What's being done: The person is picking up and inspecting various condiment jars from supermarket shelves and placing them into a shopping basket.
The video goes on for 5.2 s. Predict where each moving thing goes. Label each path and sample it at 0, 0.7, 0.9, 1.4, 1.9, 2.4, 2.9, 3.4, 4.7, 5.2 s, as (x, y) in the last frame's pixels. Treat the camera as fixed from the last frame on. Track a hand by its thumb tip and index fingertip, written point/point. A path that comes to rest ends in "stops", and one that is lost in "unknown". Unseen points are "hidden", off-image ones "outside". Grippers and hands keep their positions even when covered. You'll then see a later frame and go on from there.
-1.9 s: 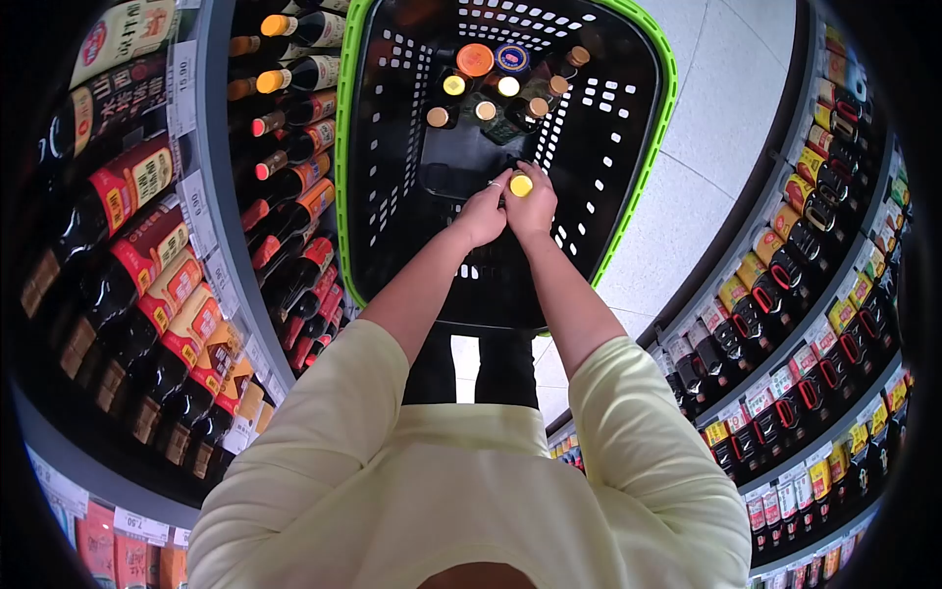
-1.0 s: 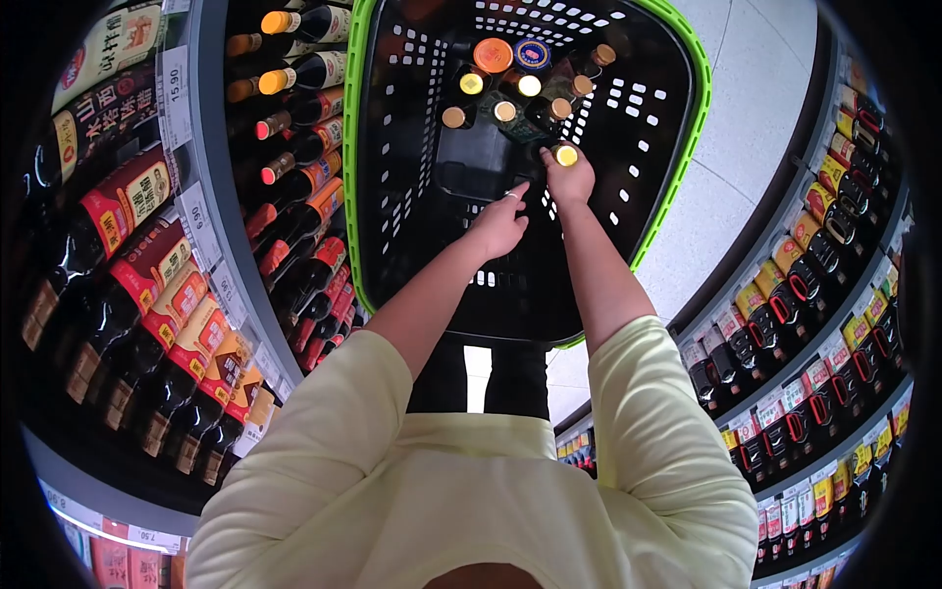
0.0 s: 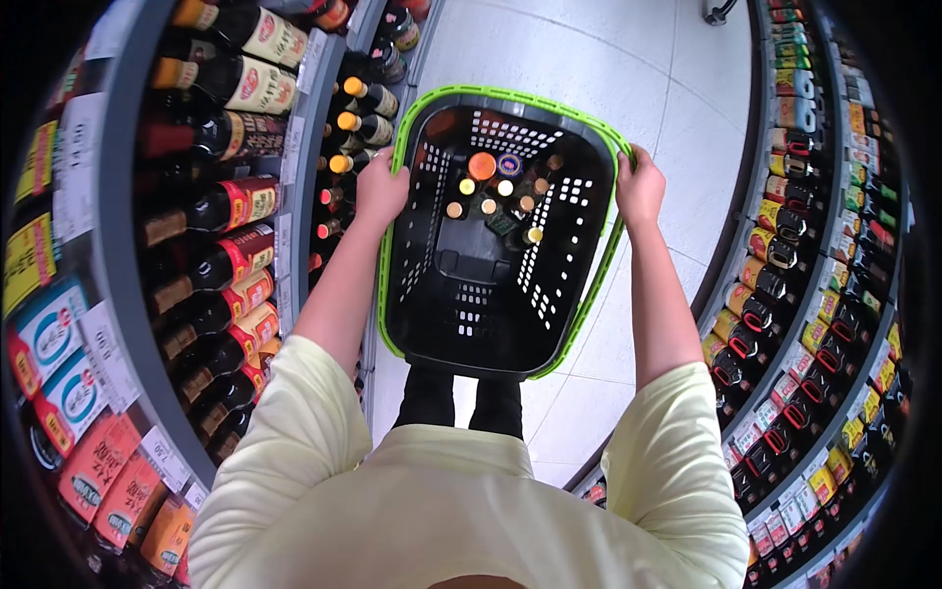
black shopping basket with green rim and handle: (493, 236) (478, 583) outside (459, 560) (456, 557) (464, 539) (455, 532) (426, 481) (610, 71) outside
left hand: (404, 176)/(395, 158) outside/(380, 581) outside (410, 581)/(407, 570) (404, 574)/(406, 565) (416, 583)/(420, 570) (405, 576)/(411, 564) (365, 545)/(371, 529) (397, 474)/(391, 449) (404, 395)/(416, 362)
right hand: (625, 160)/(631, 155) outside outside (477, 582)/(483, 569) (480, 588)/(485, 575) (495, 584)/(497, 572) (492, 586)/(497, 572) (456, 581)/(463, 564) (533, 488)/(543, 471) (575, 457)/(607, 418)

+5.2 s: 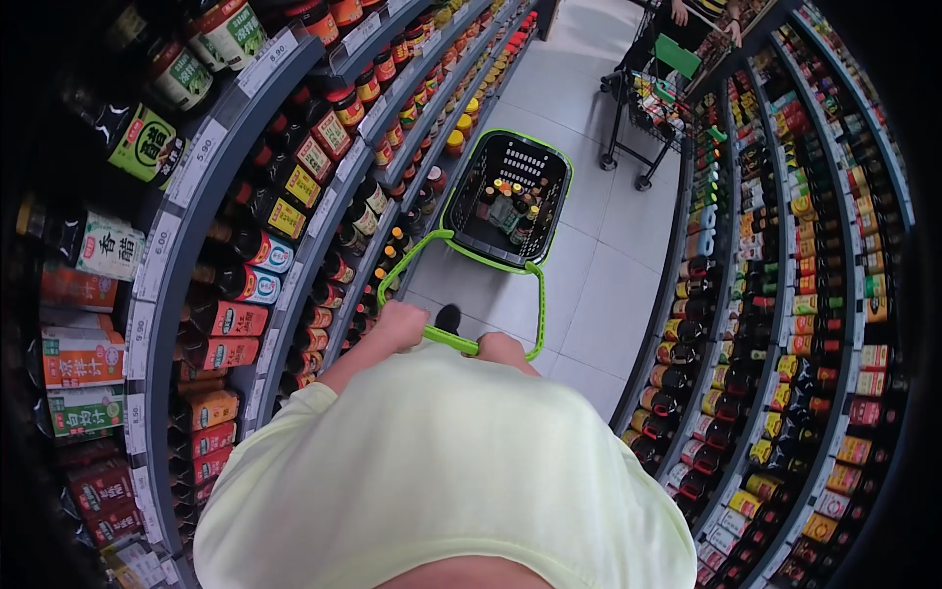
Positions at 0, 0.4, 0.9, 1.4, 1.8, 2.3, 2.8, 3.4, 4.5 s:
black shopping basket with green rim and handle: (508, 202) (517, 153) (523, 102) (539, 69) (560, 55) (557, 35) (555, 42) (548, 98) outside
left hand: (415, 329)/(420, 324) (437, 277)/(442, 271) (453, 214)/(452, 210) (491, 149)/(489, 152) (532, 119)/(530, 123) (545, 67)/(552, 69) (525, 47)/(523, 46) (512, 87)/(509, 84) outside
right hand: (468, 358)/(484, 357) (497, 304)/(507, 304) (505, 236)/(516, 238) (540, 171)/(549, 175) (579, 144)/(583, 148) (588, 81)/(594, 86) (605, 55)/(611, 57) (590, 107)/(595, 105) outside

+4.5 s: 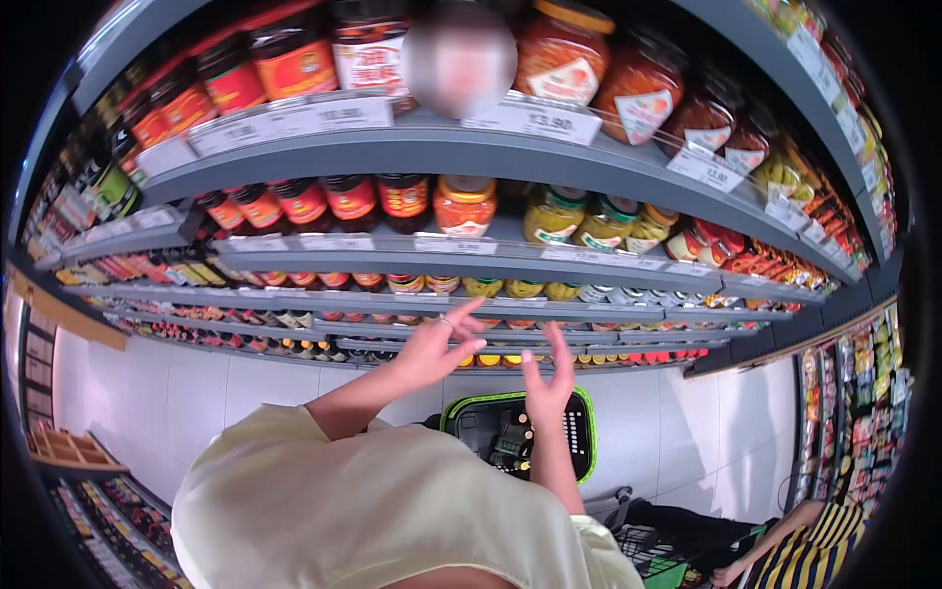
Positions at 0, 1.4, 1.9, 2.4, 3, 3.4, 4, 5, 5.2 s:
chopped red chili jar with orange lid: (561, 56) (580, 56) (588, 58) (629, 157) (586, 313) (583, 348) (570, 366) (567, 370) (568, 377)
left hand: (480, 339)/(479, 289) (560, 129)/(562, 75) (568, 143)/(605, 85) (575, 214)/(624, 188) (558, 377)/(581, 273) (541, 418)/(567, 294) (539, 430)/(564, 328) unknown
right hand: (530, 345)/(558, 317) (560, 48)/(608, 43) (612, 57)/(655, 43) (699, 203)/(728, 148) (637, 306)/(662, 266) (599, 356)/(665, 313) (642, 370)/(641, 323) (644, 374)/(628, 337) (649, 382)/(634, 339)

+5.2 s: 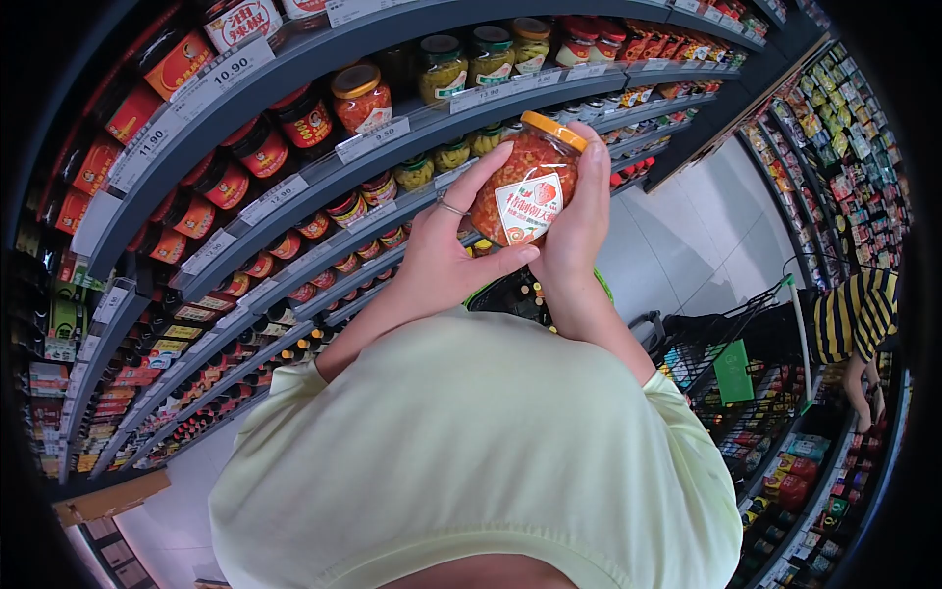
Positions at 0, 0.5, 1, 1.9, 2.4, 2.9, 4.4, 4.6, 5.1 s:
chopped red chili jar with orange lid: (528, 181) (536, 184) (515, 167) (533, 184) (546, 171) (521, 154) (569, 220) (561, 257) (546, 300)
left hand: (534, 253)/(509, 146) (536, 257)/(484, 139) (523, 237)/(470, 141) (525, 238)/(502, 152) (530, 240)/(512, 139) (529, 226)/(485, 120) (529, 304)/(546, 257) (520, 322)/(542, 289) (514, 326)/(515, 322)
right hand: (607, 149)/(570, 122) (616, 160)/(580, 117) (591, 147)/(568, 100) (601, 148)/(562, 114) (594, 145)/(591, 115) (562, 145)/(567, 93) (532, 284)/(553, 260) (525, 309)/(544, 295) (524, 318)/(540, 327)

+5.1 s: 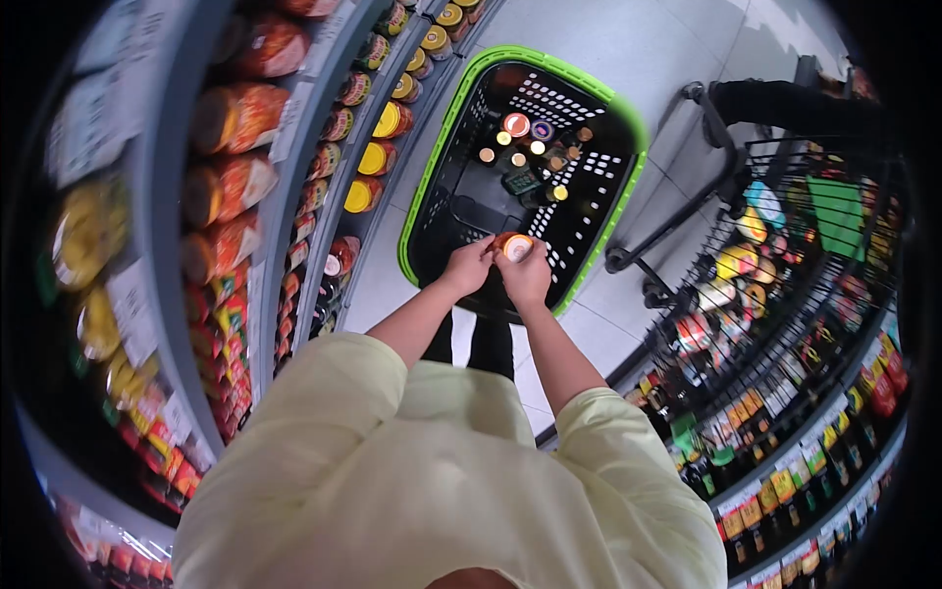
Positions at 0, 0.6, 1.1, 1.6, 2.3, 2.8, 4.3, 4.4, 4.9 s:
chopped red chili jar with orange lid: (512, 247) (500, 180) (497, 175) (488, 167) (488, 167) hidden hidden hidden hidden
left hand: (495, 249)/(497, 233) (498, 182)/(490, 181) (500, 181)/(489, 179) (507, 191)/(509, 193) (305, 417)/(298, 352) unknown
right hand: (501, 248)/(536, 238) (496, 185)/(520, 187) (497, 183)/(519, 184) (501, 194)/(514, 191) (321, 385)/(305, 342) unknown

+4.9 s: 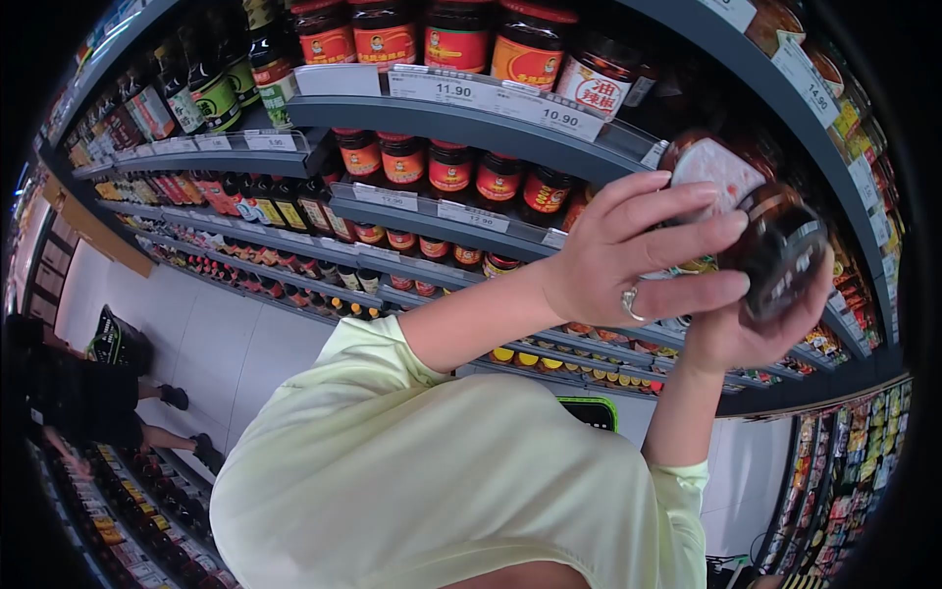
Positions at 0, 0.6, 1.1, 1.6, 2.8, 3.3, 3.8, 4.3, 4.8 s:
chili oil jar with black lid and white label: (745, 224) (641, 312) (646, 345) (645, 360) (651, 368) (651, 384) (655, 392) (656, 381) (656, 383)
left hand: (693, 282)/(735, 286) (630, 364)/(657, 273) (645, 380)/(657, 311) (646, 373)/(653, 334) (648, 399)/(667, 329) (641, 390)/(662, 334) (644, 406)/(663, 367) (640, 419)/(666, 355) (627, 420)/(664, 359)
right hand: (715, 251)/(827, 254) (671, 332)/(711, 293) (708, 352)/(705, 321) (704, 359)/(704, 336) (700, 379)/(700, 360) (698, 382)/(688, 362) (708, 401)/(698, 367) (709, 405)/(710, 379) (685, 383)/(701, 376)

